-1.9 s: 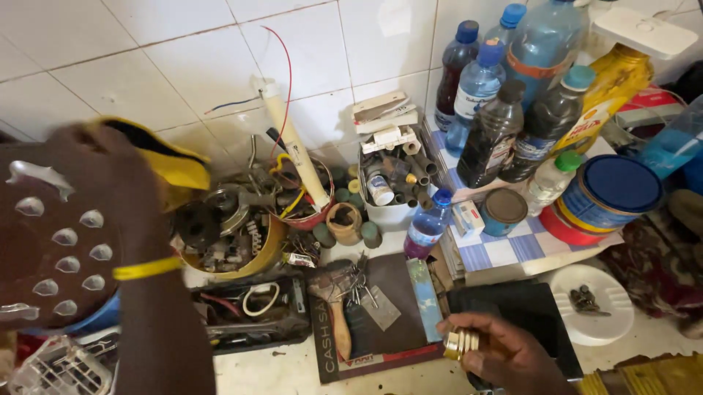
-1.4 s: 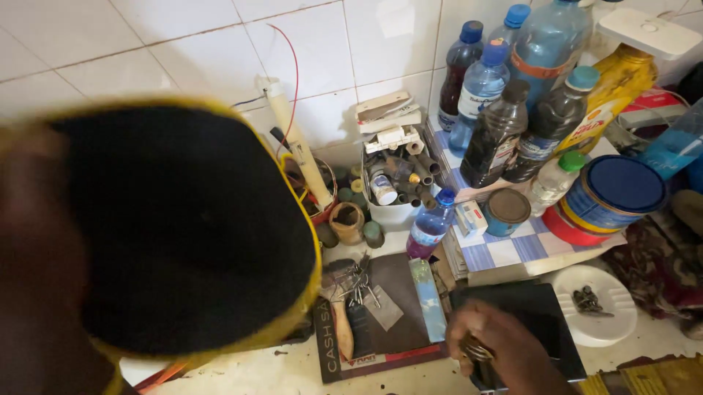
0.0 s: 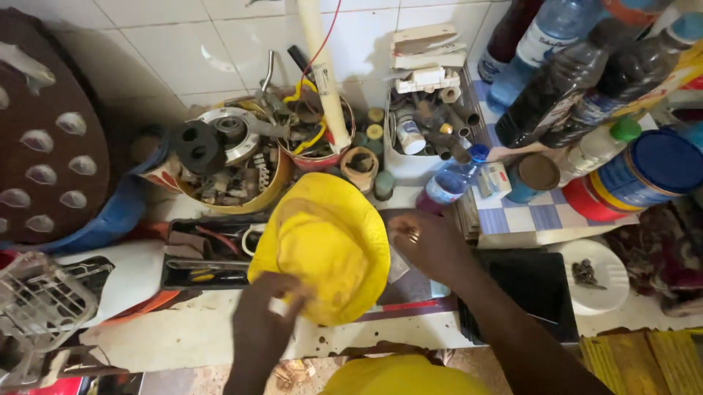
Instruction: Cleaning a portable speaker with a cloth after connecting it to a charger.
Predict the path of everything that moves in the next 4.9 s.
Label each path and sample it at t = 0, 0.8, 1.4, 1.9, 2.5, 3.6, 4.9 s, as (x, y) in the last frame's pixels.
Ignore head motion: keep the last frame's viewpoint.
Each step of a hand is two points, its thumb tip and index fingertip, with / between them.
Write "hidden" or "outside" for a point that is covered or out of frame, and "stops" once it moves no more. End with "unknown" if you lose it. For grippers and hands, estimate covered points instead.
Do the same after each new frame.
yellow bucket hat: (321, 248) (397, 182) (447, 94) (544, 182) stops
ribbed brass ring fitting: (412, 234) (521, 219) (577, 276) (684, 308) (587, 319) outside outside
left hand: (309, 297)/(294, 285) (348, 161)/(327, 159) (426, 130)/(411, 91) (502, 226)/(494, 202) (553, 335)/(541, 303) outside outside/(692, 302)
right hand: (394, 238)/(395, 226) (469, 211)/(480, 216) (540, 259)/(533, 249) outside/(684, 282) (653, 308)/(602, 300) outside/(680, 327) outside

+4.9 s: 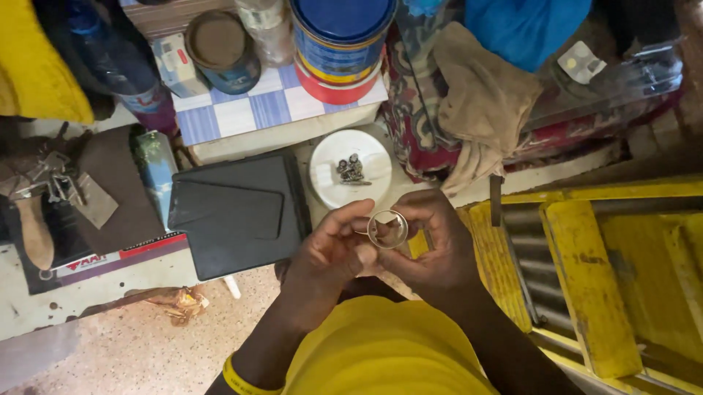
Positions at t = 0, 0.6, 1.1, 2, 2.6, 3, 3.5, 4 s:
ribbed brass ring fitting: (387, 228) (377, 233) (369, 235) (363, 237) (360, 244) stops
left hand: (368, 251)/(372, 207) (384, 260)/(381, 214) (388, 263)/(376, 203) (333, 224)/(377, 216) (339, 226)/(374, 230) (348, 228)/(368, 247) (353, 229)/(371, 251) (350, 229)/(364, 251)
right hand: (370, 256)/(389, 213) (378, 263)/(388, 212) (377, 261)/(380, 215) (371, 265)/(363, 220) (384, 250)/(372, 231) (372, 248)/(386, 237) (372, 248)/(380, 239) (372, 254)/(378, 231)

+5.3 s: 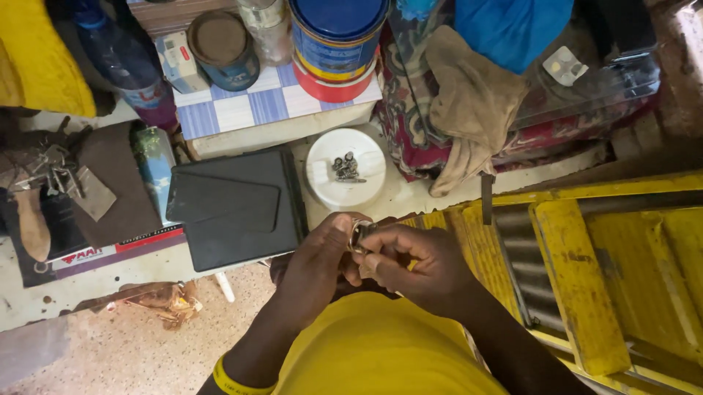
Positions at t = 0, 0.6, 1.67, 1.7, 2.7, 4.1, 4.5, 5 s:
ribbed brass ring fitting: (360, 235) (363, 239) (379, 235) (381, 234) (391, 266) (407, 236) (403, 238) (392, 244)
left hand: (342, 220)/(371, 230) (345, 224)/(372, 236) (353, 223)/(377, 231) (356, 225)/(380, 235) (378, 256)/(368, 251) (383, 258)/(382, 241) (380, 261)/(381, 250) (385, 263)/(387, 225)
right hand: (371, 264)/(361, 258) (369, 265)/(361, 260) (377, 265)/(380, 214) (379, 265)/(381, 215) (384, 295)/(392, 249) (427, 258)/(411, 218) (399, 272)/(407, 220) (398, 283)/(401, 222)

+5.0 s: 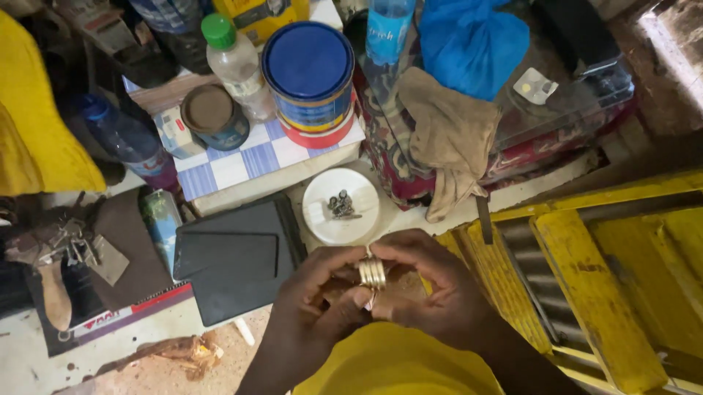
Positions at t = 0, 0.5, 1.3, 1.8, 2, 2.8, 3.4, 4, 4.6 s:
ribbed brass ring fitting: (372, 273) (373, 282) (363, 294) (343, 278) (342, 276) (358, 267) (392, 363) (382, 339) (370, 322)
beige cloth: (451, 136) (451, 136) (451, 136) (459, 129) (454, 128) (397, 286) hidden hidden hidden
left hand: (366, 293)/(366, 256) (345, 276)/(373, 266) (348, 268)/(358, 279) (326, 252)/(350, 264) (321, 251)/(349, 261) (323, 221)/(370, 256) (395, 374)/(391, 333) (382, 340)/(375, 311) (351, 315)/(383, 287)
right hand: (383, 311)/(378, 252) (370, 319)/(369, 263) (360, 317)/(356, 317) (488, 169)/(476, 191) (485, 160)/(474, 169) (414, 313)/(402, 284) (378, 354)/(378, 328) (372, 356)/(371, 356) (358, 341)/(342, 326)

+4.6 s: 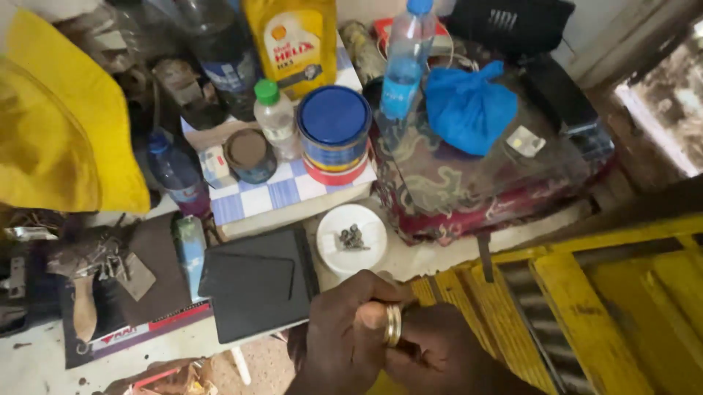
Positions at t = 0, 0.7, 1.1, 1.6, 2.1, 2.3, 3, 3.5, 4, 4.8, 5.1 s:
ribbed brass ring fitting: (391, 325) (369, 325) (370, 319) (357, 318) (326, 273) (328, 274) (356, 291) (383, 295) (359, 280) (361, 283) (365, 295)
beige cloth: hidden hidden hidden hidden (372, 303) (369, 298) (369, 331) hidden hidden (378, 290) (387, 277)
left hand: (380, 310)/(400, 301) (372, 328)/(370, 268) (418, 334)/(386, 250) (407, 331)/(381, 249) (280, 254)/(324, 244) (278, 252)/(324, 251) (346, 256)/(354, 266) (418, 305)/(399, 268) (387, 288)/(383, 264) (374, 283)/(362, 266) (381, 287)/(369, 272)
right hand: (376, 353)/(362, 339) (371, 383)/(355, 327) outside/(341, 319) outside/(363, 335) (414, 333)/(382, 302) (428, 322)/(392, 284) (366, 353)/(368, 320) (415, 336)/(382, 327) (380, 309)/(375, 300) (395, 321)/(386, 292) (397, 295)/(384, 266)

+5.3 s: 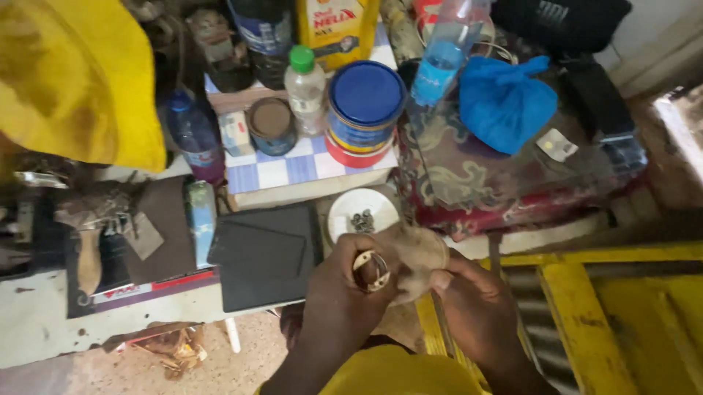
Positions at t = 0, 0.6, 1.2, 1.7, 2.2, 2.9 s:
ribbed brass ring fitting: (371, 271) (392, 290) (384, 292) (374, 262) (368, 268) (413, 257)
beige cloth: (412, 258) (421, 270) (402, 265) (413, 302) (456, 192) (465, 162)
left hand: (396, 271)/(379, 252) (411, 312)/(395, 243) (374, 253)/(388, 244) (359, 230)/(364, 218) (350, 245)/(355, 228) (388, 250)/(394, 231)
right hand: (441, 278)/(424, 261) (411, 290)/(409, 281) (404, 298)/(388, 275) (448, 285)/(430, 276) (491, 119)/(496, 99) (410, 302)/(413, 232)

